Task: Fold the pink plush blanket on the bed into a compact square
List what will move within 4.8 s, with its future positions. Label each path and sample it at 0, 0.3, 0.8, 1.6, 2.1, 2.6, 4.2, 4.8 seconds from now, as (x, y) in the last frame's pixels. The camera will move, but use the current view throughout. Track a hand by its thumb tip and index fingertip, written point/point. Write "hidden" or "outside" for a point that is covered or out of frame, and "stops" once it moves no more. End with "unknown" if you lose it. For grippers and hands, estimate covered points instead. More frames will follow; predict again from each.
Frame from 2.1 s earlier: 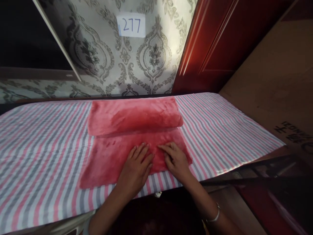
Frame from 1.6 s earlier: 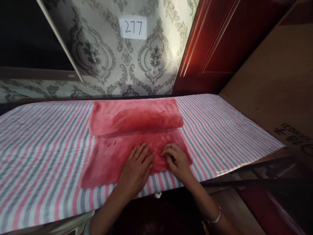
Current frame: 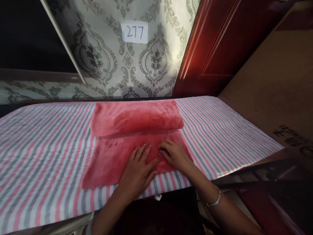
left hand: (155, 170)/(160, 157) (155, 170)/(159, 158) (156, 170)/(161, 157) (95, 170)/(91, 170) (96, 179)/(98, 174) (91, 178)/(88, 181) (126, 104)/(125, 102) (114, 155)/(126, 150)
right hand: (162, 150)/(158, 150) (164, 149)/(161, 150) (163, 152)/(161, 155) (188, 154)/(186, 150) (188, 162)/(183, 150) (189, 157)/(187, 144) (166, 156)/(163, 144) (182, 154)/(177, 147)

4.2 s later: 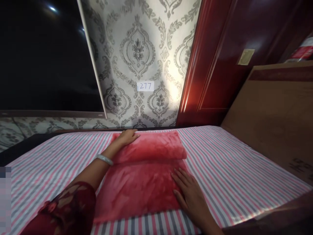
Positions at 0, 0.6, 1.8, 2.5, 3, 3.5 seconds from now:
left hand: (138, 134)/(137, 132) (127, 181)/(137, 178) (101, 186)/(101, 178) (102, 201)/(104, 196) (95, 196)/(97, 194) (147, 146)/(142, 138)
right hand: (174, 189)/(171, 175) (190, 187)/(184, 179) (197, 184)/(193, 170) (197, 193)/(196, 174) (203, 187)/(200, 173) (155, 145)/(156, 137)

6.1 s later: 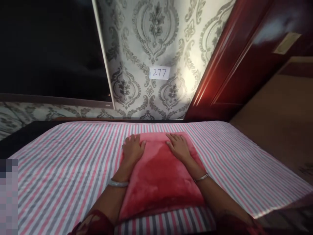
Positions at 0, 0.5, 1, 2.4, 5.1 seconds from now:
pink plush blanket: (159, 173) (159, 173) (161, 172) (192, 175) hidden
left hand: (144, 141)/(139, 135) (149, 160)/(145, 145) (128, 166)/(121, 154) unknown
right hand: (168, 141)/(167, 134) (181, 156)/(181, 144) (191, 161)/(194, 148) (242, 193)/(229, 172) unknown

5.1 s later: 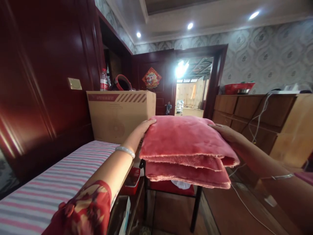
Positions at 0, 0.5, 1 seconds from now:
left hand: (157, 121)/(157, 124) (145, 126)/(144, 126) outside
right hand: (205, 126)/(204, 126) (218, 116)/(224, 108) outside

